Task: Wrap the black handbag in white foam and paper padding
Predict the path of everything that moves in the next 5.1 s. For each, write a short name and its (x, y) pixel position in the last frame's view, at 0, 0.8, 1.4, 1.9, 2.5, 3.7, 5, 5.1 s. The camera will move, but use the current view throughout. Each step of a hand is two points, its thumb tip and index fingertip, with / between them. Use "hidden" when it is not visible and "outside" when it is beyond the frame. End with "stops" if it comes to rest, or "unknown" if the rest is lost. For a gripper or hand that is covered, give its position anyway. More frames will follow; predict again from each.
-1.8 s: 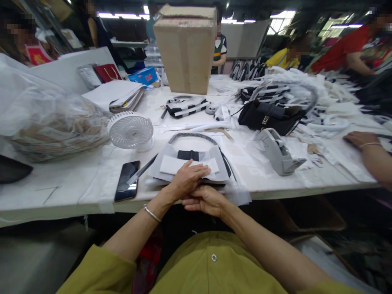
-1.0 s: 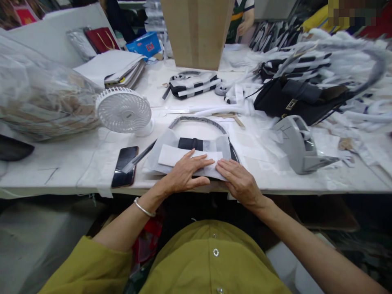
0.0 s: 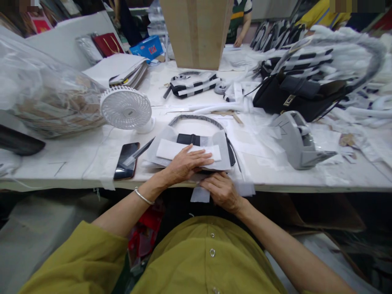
white tissue paper strip: (201, 193) (211, 181) (206, 190) (202, 186) (207, 178) (204, 159) (208, 153) (209, 153)
left hand: (199, 166)/(212, 161) (204, 168)/(210, 155) (208, 170)/(211, 162) (202, 169)/(209, 163) (205, 164)/(208, 162) (202, 166)/(205, 148) (205, 174)/(211, 163) (206, 172)/(211, 163)
right hand: (209, 185)/(201, 185) (221, 180)/(208, 181) (217, 191)/(203, 193) (212, 185)/(201, 188) (217, 176)/(203, 177) (211, 160)/(212, 168) (208, 153)/(211, 156) (208, 152)/(211, 154)

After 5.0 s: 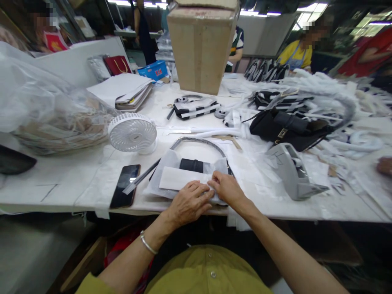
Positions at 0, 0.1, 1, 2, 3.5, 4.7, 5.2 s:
white tissue paper strip: (211, 181) (212, 181) (212, 183) (208, 185) (206, 181) (206, 175) (211, 179)
left hand: (210, 205)/(215, 194) (210, 204)/(215, 194) (210, 198)/(216, 193) (209, 200)/(214, 192) (210, 199)/(214, 192) (171, 195)/(175, 181) (171, 196)/(178, 186)
right hand: (211, 181)/(214, 184) (211, 180)/(214, 182) (315, 172)/(317, 179) (273, 194)/(278, 199) (202, 161)/(203, 154) (189, 190)/(179, 177) (191, 190)/(180, 180)

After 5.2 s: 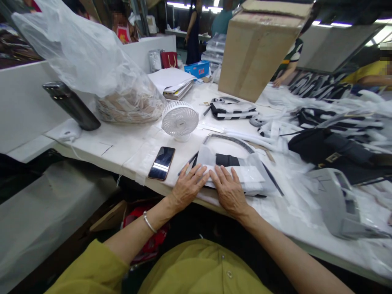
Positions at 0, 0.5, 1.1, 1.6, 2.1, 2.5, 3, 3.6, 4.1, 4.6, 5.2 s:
black handbag with white foam padding: (228, 173) (231, 173) (231, 173) (231, 173) (229, 171) (230, 171) (230, 172) (230, 173) (230, 173) (231, 168) (234, 166)
white tissue paper strip: (244, 178) (249, 180) (249, 178) (249, 178) (249, 181) (249, 180) (248, 181) (249, 180) (249, 180) (250, 176) (255, 176)
left hand: (203, 182)/(210, 175) (205, 182)/(212, 174) (209, 173)/(211, 165) (209, 177)/(209, 176) (205, 184)/(214, 176) (206, 185)/(214, 175) (206, 186)/(214, 175) (206, 187)/(214, 176) (203, 184)/(213, 176) (202, 175)/(213, 170) (201, 172)/(215, 167)
right hand: (220, 183)/(211, 171) (207, 191)/(213, 171) (210, 188)/(214, 170) (214, 183)/(212, 170) (242, 171)/(244, 160) (247, 165)/(250, 158) (248, 169)/(248, 166) (227, 182)/(233, 168) (212, 194)/(214, 175) (210, 180)/(214, 168) (214, 178)/(217, 163)

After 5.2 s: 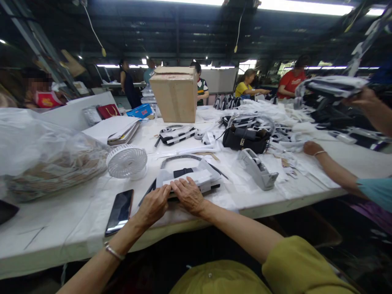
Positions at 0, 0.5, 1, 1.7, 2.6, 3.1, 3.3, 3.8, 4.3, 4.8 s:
black handbag with white foam padding: (186, 180) (187, 174) (169, 165) (169, 166) (172, 167) (170, 165) (171, 163) (174, 166) (186, 183) (185, 183)
white tissue paper strip: (203, 179) (202, 172) (176, 158) (175, 160) (178, 161) (176, 159) (177, 158) (179, 161) (199, 182) (198, 179)
white tissue paper strip: hidden hidden hidden (223, 191) (221, 191) (194, 193) (187, 211) (180, 201) (179, 215) (179, 215)
left hand: (162, 200)/(172, 188) (163, 190)/(171, 183) (153, 185)/(148, 179) (154, 188)/(147, 183) (154, 190)/(148, 184) (154, 189)/(148, 184) (155, 189)/(148, 184) (155, 191)/(150, 185) (166, 203)/(171, 195) (167, 204)/(172, 195)
right hand: (175, 198)/(171, 184) (173, 185)/(172, 183) (216, 173)/(216, 175) (223, 178)/(221, 173) (217, 175)/(218, 177) (194, 181)/(196, 183) (183, 207)/(185, 206) (173, 189)/(172, 179) unknown

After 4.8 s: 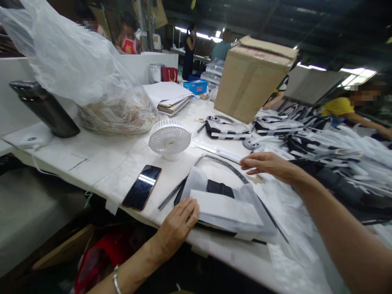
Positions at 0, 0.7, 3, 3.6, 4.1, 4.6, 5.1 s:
black handbag with white foam padding: (223, 205) (214, 202) (213, 203) (218, 209) (219, 211) stops
white tissue paper strip: (201, 243) (202, 165) (199, 158) (200, 194) (201, 195) (194, 235) (184, 267)
right hand: (243, 163)/(243, 164) (207, 167)/(207, 165) (197, 156)/(198, 159) (194, 205)/(189, 204) (196, 214)/(190, 213) (217, 264)/(202, 252) (197, 254)/(182, 245)

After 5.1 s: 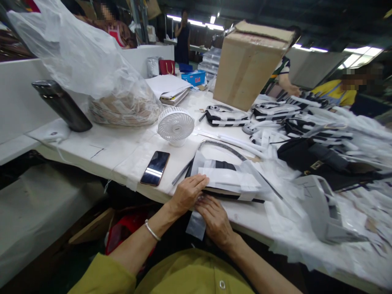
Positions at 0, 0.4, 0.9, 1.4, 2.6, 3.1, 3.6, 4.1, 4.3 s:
white tissue paper strip: (197, 224) (207, 204) (208, 198) (207, 186) (210, 189) (209, 185) stops
left hand: (201, 188)/(209, 181) (201, 190)/(208, 183) (201, 193)/(208, 188) (203, 198)/(206, 180) (202, 181)/(205, 187) (201, 191)/(208, 188) (208, 188)/(205, 188) (204, 181)/(205, 185) (204, 179)/(204, 184)
right hand: (206, 211)/(194, 206) (212, 199)/(201, 194) (216, 194)/(207, 195) (215, 182)/(210, 186) (217, 201)/(213, 202) (214, 186)/(210, 190) (211, 172)/(212, 180) (210, 175)/(213, 179) (210, 175)/(213, 178)

